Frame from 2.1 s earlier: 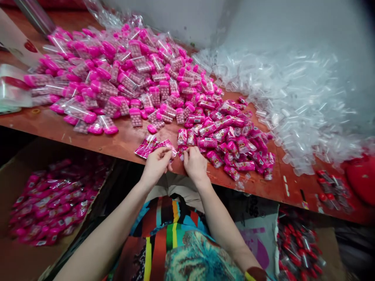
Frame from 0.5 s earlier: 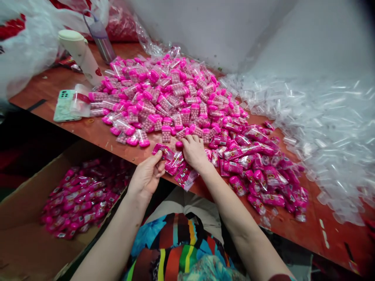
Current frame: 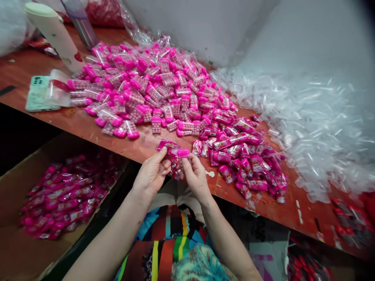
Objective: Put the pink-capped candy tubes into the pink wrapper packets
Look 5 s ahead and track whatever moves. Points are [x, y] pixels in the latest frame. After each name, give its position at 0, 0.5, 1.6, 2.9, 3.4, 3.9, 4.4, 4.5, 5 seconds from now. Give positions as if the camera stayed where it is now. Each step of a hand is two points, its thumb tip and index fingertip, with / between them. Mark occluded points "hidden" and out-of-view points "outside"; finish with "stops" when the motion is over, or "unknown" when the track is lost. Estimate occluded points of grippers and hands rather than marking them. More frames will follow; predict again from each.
pink-capped candy tube: [183, 158] [193, 164] [195, 175] hidden hidden hidden hidden hidden hidden
pink wrapper packet: [166, 146] [177, 151] [190, 164] hidden hidden hidden hidden hidden hidden
pink wrapper packet: hidden hidden hidden [182, 157] [183, 157] [195, 156] [197, 162] [195, 164] [189, 155]
left hand: [169, 149]/[166, 154] [180, 154]/[176, 159] [195, 168]/[193, 178] [184, 167]/[183, 161] [184, 162]/[182, 169] [187, 163]/[183, 169] [196, 169]/[194, 169] [199, 169]/[194, 175] [196, 159]/[189, 170]
right hand: [183, 161]/[180, 158] [194, 166]/[191, 160] [199, 175]/[197, 161] [186, 158]/[188, 159] [189, 162]/[191, 160] [198, 162]/[200, 151] [203, 167]/[199, 166] [201, 168]/[198, 168] [197, 158]/[193, 165]

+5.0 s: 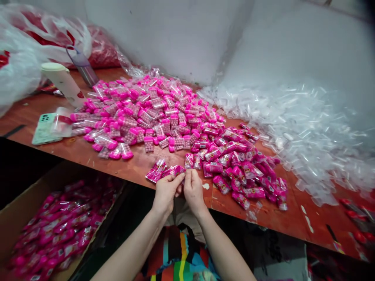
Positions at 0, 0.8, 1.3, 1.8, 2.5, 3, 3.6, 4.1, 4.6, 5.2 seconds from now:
pink-capped candy tube: [177, 142] [175, 142] [173, 151] [185, 176] [190, 182] [189, 188] [191, 188] [187, 180] [209, 161] hidden
pink wrapper packet: [179, 170] [153, 158] [153, 160] [161, 166] [175, 169] [178, 171] [183, 180] [185, 178] [209, 159] hidden
left hand: [185, 173]/[180, 185] [155, 161]/[150, 168] [156, 164]/[151, 170] [166, 169]/[163, 174] [176, 173]/[174, 178] [185, 177]/[184, 186] [187, 183]/[185, 196] [191, 187]/[188, 197] [193, 189]/[195, 187] [178, 180]/[180, 179]
right hand: [187, 172]/[185, 179] [176, 146]/[174, 139] [177, 155]/[173, 149] [192, 173]/[183, 175] [186, 188]/[191, 175] [183, 195]/[191, 177] [184, 190]/[190, 173] [188, 190]/[188, 181] [213, 171]/[211, 170] [185, 173]/[185, 175]

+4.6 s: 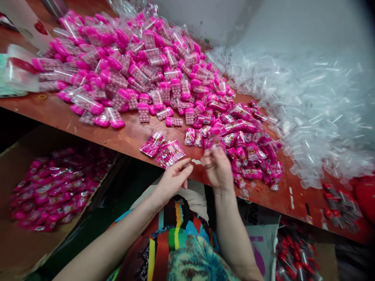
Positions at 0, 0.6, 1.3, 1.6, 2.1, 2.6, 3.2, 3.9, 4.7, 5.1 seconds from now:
pink-capped candy tube: [189, 116] [189, 116] [189, 116] [189, 116] [189, 116] [189, 116] [187, 115] [187, 133] [181, 156] [180, 160]
pink wrapper packet: hidden [175, 147] [174, 148] [174, 148] [175, 147] [167, 138] [153, 123] [152, 126] [164, 140] [169, 143]
left hand: [192, 167]/[194, 165] [175, 156]/[177, 155] [177, 154]/[175, 158] [177, 154]/[174, 161] [176, 154]/[173, 163] [173, 143]/[167, 155] [156, 127]/[151, 140] [156, 129]/[150, 140] [167, 143]/[165, 155] [178, 148]/[175, 162]
right hand: [217, 149]/[214, 149] [183, 149]/[182, 152] [179, 152]/[181, 153] [181, 151]/[184, 153] [183, 153]/[183, 148] [176, 143]/[173, 152] [175, 119]/[176, 127] [190, 127]/[183, 126] [187, 154]/[183, 146] [186, 158]/[183, 147]

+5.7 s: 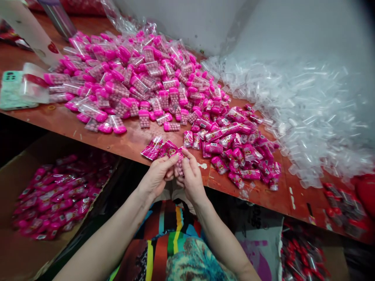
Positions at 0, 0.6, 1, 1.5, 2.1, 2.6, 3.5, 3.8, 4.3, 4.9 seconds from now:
pink-capped candy tube: [180, 166] [182, 165] [180, 166] [179, 171] [182, 168] [180, 168] [197, 146] hidden hidden hidden
pink wrapper packet: [176, 153] [179, 155] [177, 155] [176, 160] [179, 160] [178, 158] [196, 143] hidden hidden hidden
pink wrapper packet: hidden hidden hidden hidden hidden hidden hidden [181, 153] [177, 154] [170, 153]
left hand: [181, 156]/[178, 166] [183, 160]/[181, 172] [175, 154]/[171, 149] [175, 156]/[174, 158] [182, 161]/[180, 170] [178, 158]/[178, 166] [185, 166]/[187, 166] [173, 157]/[175, 157] [182, 159]/[178, 166] [176, 159]/[171, 154]
right hand: [184, 160]/[182, 151] [186, 162]/[184, 152] [185, 163]/[183, 156] [184, 168]/[180, 162] [182, 168]/[184, 157] [184, 168]/[184, 162] [208, 150]/[203, 152] [194, 150]/[194, 148] [185, 158]/[187, 158] [196, 153]/[194, 155]

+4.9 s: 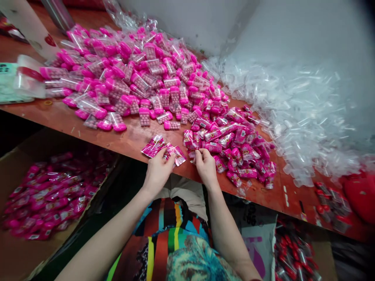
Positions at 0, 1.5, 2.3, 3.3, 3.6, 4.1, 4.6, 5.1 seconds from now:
pink-capped candy tube: [172, 125] [172, 124] [168, 154] [176, 161] [176, 160] [179, 161] [181, 157] hidden
pink wrapper packet: [171, 151] [138, 131] [157, 137] [171, 147] [170, 149] [176, 152] [179, 153] hidden
left hand: [176, 157]/[171, 152] [144, 133]/[140, 141] [164, 142]/[160, 151] [177, 153]/[176, 163] [177, 154]/[177, 163] [178, 154]/[176, 163] [184, 161]/[182, 173] [170, 152]/[173, 155]
right hand: [196, 151]/[194, 154] [172, 126]/[171, 125] [173, 154]/[170, 146] [181, 157]/[177, 150] [179, 164]/[179, 155] [181, 165]/[184, 159] [184, 166]/[187, 158] [209, 149]/[206, 144]

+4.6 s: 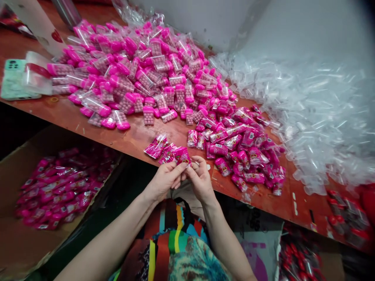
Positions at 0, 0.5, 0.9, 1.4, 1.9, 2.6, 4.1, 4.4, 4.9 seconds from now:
pink-capped candy tube: [189, 116] [189, 116] [189, 116] [189, 116] [189, 116] [189, 116] [177, 141] [177, 148] [177, 150]
pink wrapper packet: hidden hidden [180, 156] [180, 149] [172, 147] [171, 129] [163, 128] [166, 131] [165, 133]
left hand: [187, 164]/[185, 176] [174, 154]/[177, 157] [180, 160]/[181, 158] [184, 156]/[178, 164] [170, 145]/[168, 148] [179, 129]/[174, 139] [169, 127]/[165, 137] [176, 136]/[172, 148] [175, 141]/[171, 153]
right hand: [188, 168]/[191, 160] [214, 152]/[211, 146] [189, 156]/[188, 158] [186, 156]/[189, 153] [181, 150]/[180, 146] [181, 132]/[180, 128] [180, 140]/[179, 134] [180, 147]/[181, 135] [180, 152]/[180, 140]

